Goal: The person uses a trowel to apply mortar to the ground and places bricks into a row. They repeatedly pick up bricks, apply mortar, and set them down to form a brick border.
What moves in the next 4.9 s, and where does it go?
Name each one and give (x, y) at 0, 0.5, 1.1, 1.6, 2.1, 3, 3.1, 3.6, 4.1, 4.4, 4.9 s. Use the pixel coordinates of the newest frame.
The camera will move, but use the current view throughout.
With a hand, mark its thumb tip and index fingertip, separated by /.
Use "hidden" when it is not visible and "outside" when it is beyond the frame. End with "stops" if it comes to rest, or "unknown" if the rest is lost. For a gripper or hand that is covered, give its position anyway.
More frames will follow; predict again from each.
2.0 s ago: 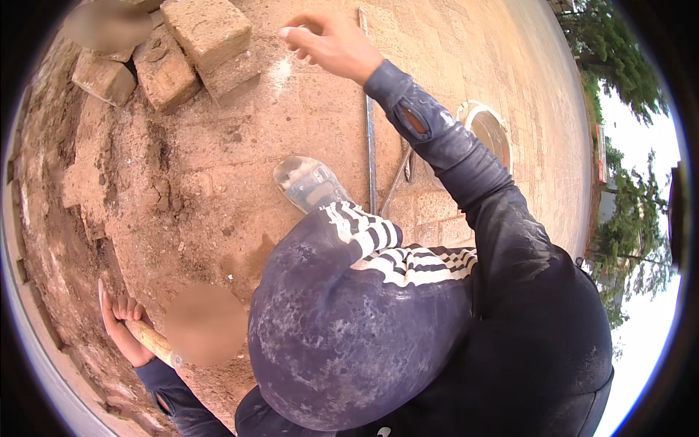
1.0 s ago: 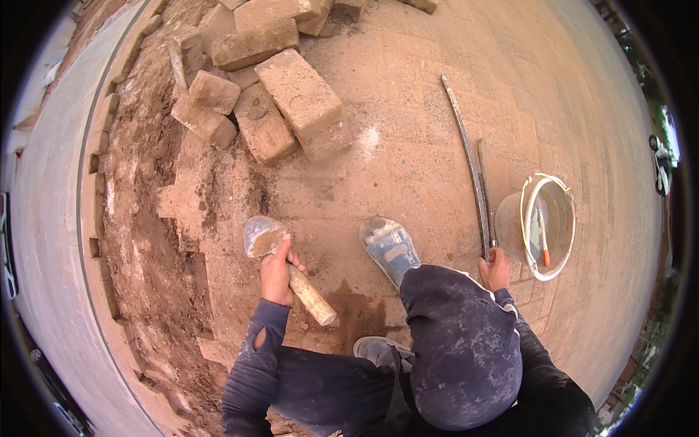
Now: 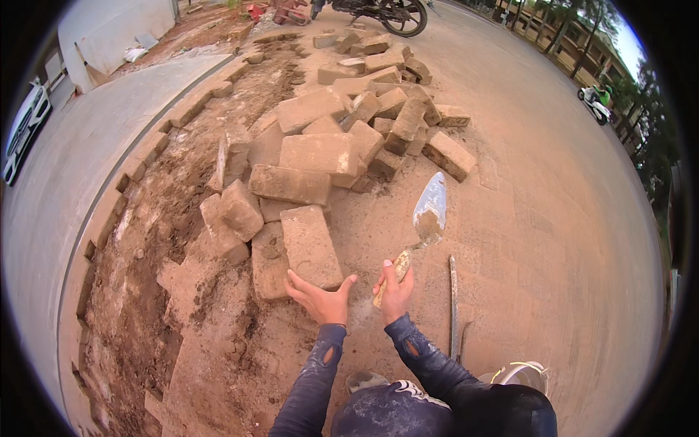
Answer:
trowel with wooden handle: (424, 232) (413, 245) (293, 286) (274, 363) (259, 389) (260, 385) (249, 381) (239, 382) (234, 378) (244, 405) (244, 379)
tan paving brick: (311, 247) (278, 266) (240, 420) (223, 410) (234, 422) (234, 417) (225, 417) (205, 407) (216, 412) stops
left hand: (347, 277)/(282, 272) (280, 284)/(239, 261) outside/(236, 403) (245, 419)/(203, 391) outside/(208, 426) (250, 436)/(208, 418) (236, 436)/(195, 414) (212, 430)/(175, 403) outside/(203, 413) outside/(209, 423) outside/(212, 429)
right hand: (382, 261)/(384, 264) (381, 280)/(382, 279) (298, 331)/(301, 315) (291, 392)/(292, 371) (290, 415)/(283, 398) (289, 403)/(282, 392) (281, 402)/(275, 390) (259, 407)/(257, 395) (264, 405)/(258, 391) (284, 421)/(273, 407) (277, 399)/(269, 387)

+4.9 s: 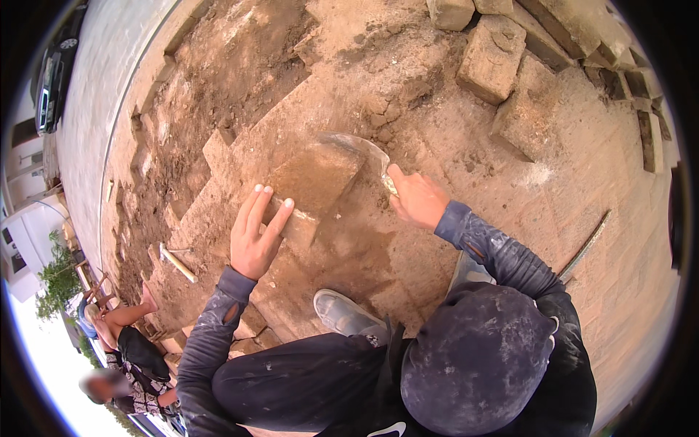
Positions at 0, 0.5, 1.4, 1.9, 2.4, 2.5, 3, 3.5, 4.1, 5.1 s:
trowel with wooden handle: (371, 156) (359, 171) (384, 147) (359, 144) (366, 141) (371, 142) (326, 140) (356, 128) (315, 125) (351, 114)
tan paving brick: (310, 188) (304, 191) (317, 167) (304, 155) (298, 140) (303, 140) (291, 134) (294, 129) (284, 133) (293, 124)
left hand: (272, 227)/(290, 203) (282, 223)/(275, 177) (287, 190)/(287, 133) (308, 169)/(257, 121) (279, 137)/(240, 122) (285, 153)/(249, 98) (288, 143)/(252, 104) (292, 138)/(252, 98) (285, 150)/(248, 109) (290, 148)/(247, 103)
right hand: (393, 202)/(395, 182) (400, 222)/(398, 195) (400, 187)/(402, 167) (372, 189)/(381, 175) (371, 194)/(379, 178) (376, 186)/(384, 171) (339, 201)/(348, 179) (356, 169)/(365, 156) (327, 199)/(335, 173) (363, 157)/(372, 143)

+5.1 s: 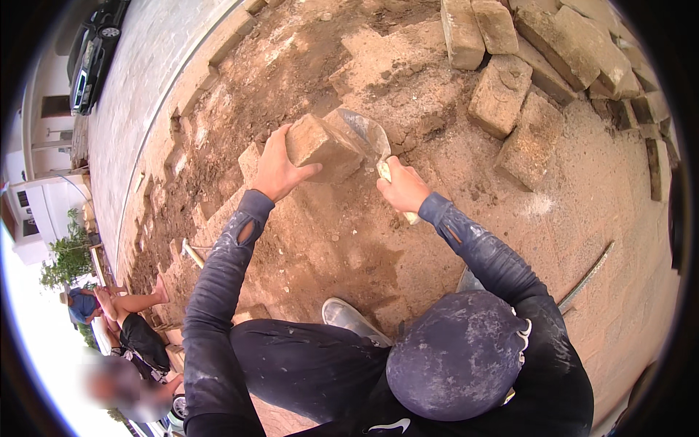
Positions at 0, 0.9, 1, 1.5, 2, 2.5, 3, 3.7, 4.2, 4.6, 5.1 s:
trowel with wooden handle: (374, 142) (340, 132) (320, 166) (339, 138) (403, 94) (477, 136) (401, 116) (349, 141) (352, 148) (352, 164) (393, 142)
tan paving brick: (323, 145) (275, 174) (268, 165) (279, 172) (277, 179) (226, 248) (232, 335) (267, 362) (277, 356) (276, 357) (218, 332)
left hand: (318, 166)/(285, 122) (337, 169)/(304, 138) (333, 172)/(301, 140) (332, 163)/(301, 136) (337, 159)/(292, 116) (286, 207)/(248, 172) (259, 335)/(239, 313) (312, 317)/(292, 309) (311, 327)/(292, 325) (311, 352)/(289, 349) (264, 230)/(263, 237)
right hand: (380, 181)/(389, 169) (381, 167)/(383, 147) (370, 188)/(370, 169) (378, 174)/(381, 157) (415, 139)/(426, 122) (476, 182)/(478, 173) (421, 158)/(424, 148) (374, 170)/(380, 163) (379, 180)/(385, 170) (378, 196)/(383, 189) (392, 199)/(402, 178)

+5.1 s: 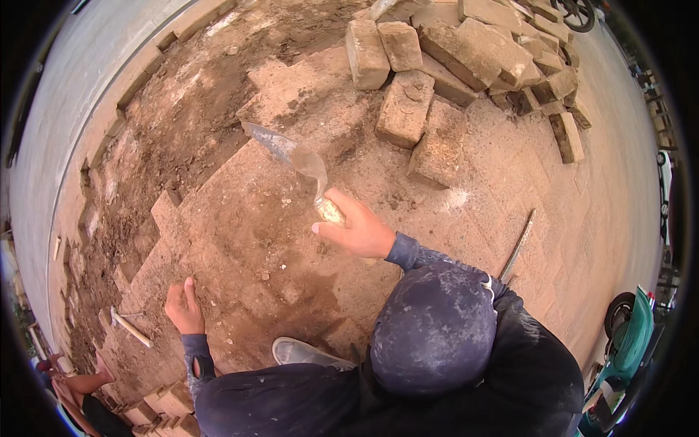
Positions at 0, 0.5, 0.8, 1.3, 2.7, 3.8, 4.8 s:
trowel with wooden handle: (310, 169) (519, 185) (522, 189) (464, 183) (267, 172) (288, 186) (263, 191)
tan paving brick: (438, 144) (438, 144) (435, 148) (331, 183) (233, 192) (234, 182) (230, 200)
left hand: (191, 283)/(191, 290) (441, 204)/(398, 163) (436, 190)/(399, 153) (319, 197)/(288, 142) (217, 207)/(191, 187) (235, 170)/(185, 157) (210, 174)/(191, 176)
right hand: (318, 226)/(323, 204) (479, 196)/(485, 195) (488, 200)/(491, 199) (435, 215)/(438, 209) (270, 214)/(278, 211) (290, 220)/(297, 215) (272, 230)/(278, 221)

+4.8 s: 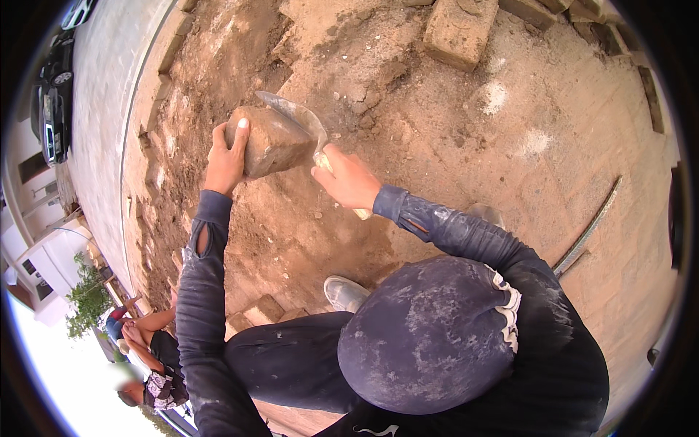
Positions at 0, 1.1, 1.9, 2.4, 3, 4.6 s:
trowel with wooden handle: (310, 125) (340, 124) (312, 125) (306, 126) (320, 118) (356, 115)
tan paving brick: (272, 140) (282, 127) (274, 136) (274, 130) (274, 124) (288, 122)
left hand: (245, 118)/(233, 121) (271, 158)/(235, 114) (276, 152)/(229, 127) (268, 116)/(242, 125) (255, 118)/(246, 125) (266, 119)/(240, 110)
right hand: (321, 166)/(331, 155) (327, 166)/(339, 160) (325, 168)/(335, 152) (312, 176)/(324, 160) (327, 159)/(339, 155) (365, 150)/(373, 143)

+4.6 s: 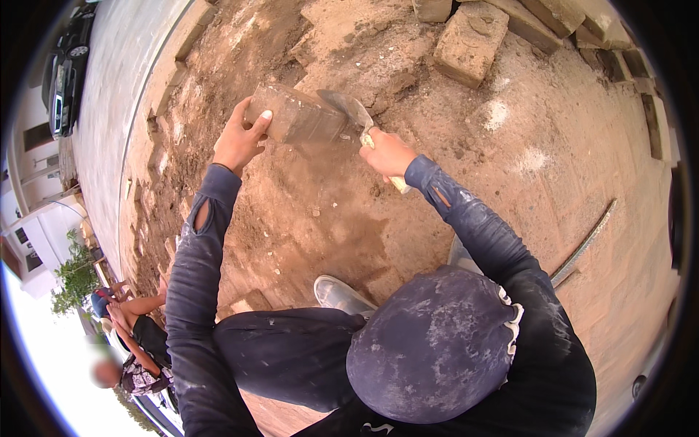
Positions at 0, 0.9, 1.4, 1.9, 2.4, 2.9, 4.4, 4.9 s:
trowel with wooden handle: (359, 117) (460, 98) (373, 93) (362, 110) (354, 129) (538, 153) (354, 117) (340, 117)
tan paving brick: (295, 117) (284, 179) (247, 332) (283, 339) (269, 334) hidden hidden hidden
tan paving brick with ring mark: (471, 44) (471, 44) (471, 44) (471, 44) (471, 44) (471, 44) (288, 128) (288, 124)
left hand: (275, 110)/(251, 101) (303, 184)/(265, 167) (271, 348)/(245, 335) (303, 335)/(281, 351) (263, 328)/(244, 335) (386, 133)/(368, 94) (293, 153)/(259, 115) (291, 156)/(260, 121)
right hand: (365, 150)/(374, 145) (472, 135)/(478, 133) (396, 119)/(403, 119) (384, 131)/(391, 132) (372, 164)/(382, 161) (495, 181)/(503, 183) (352, 164)/(362, 155) (341, 165)/(353, 160)

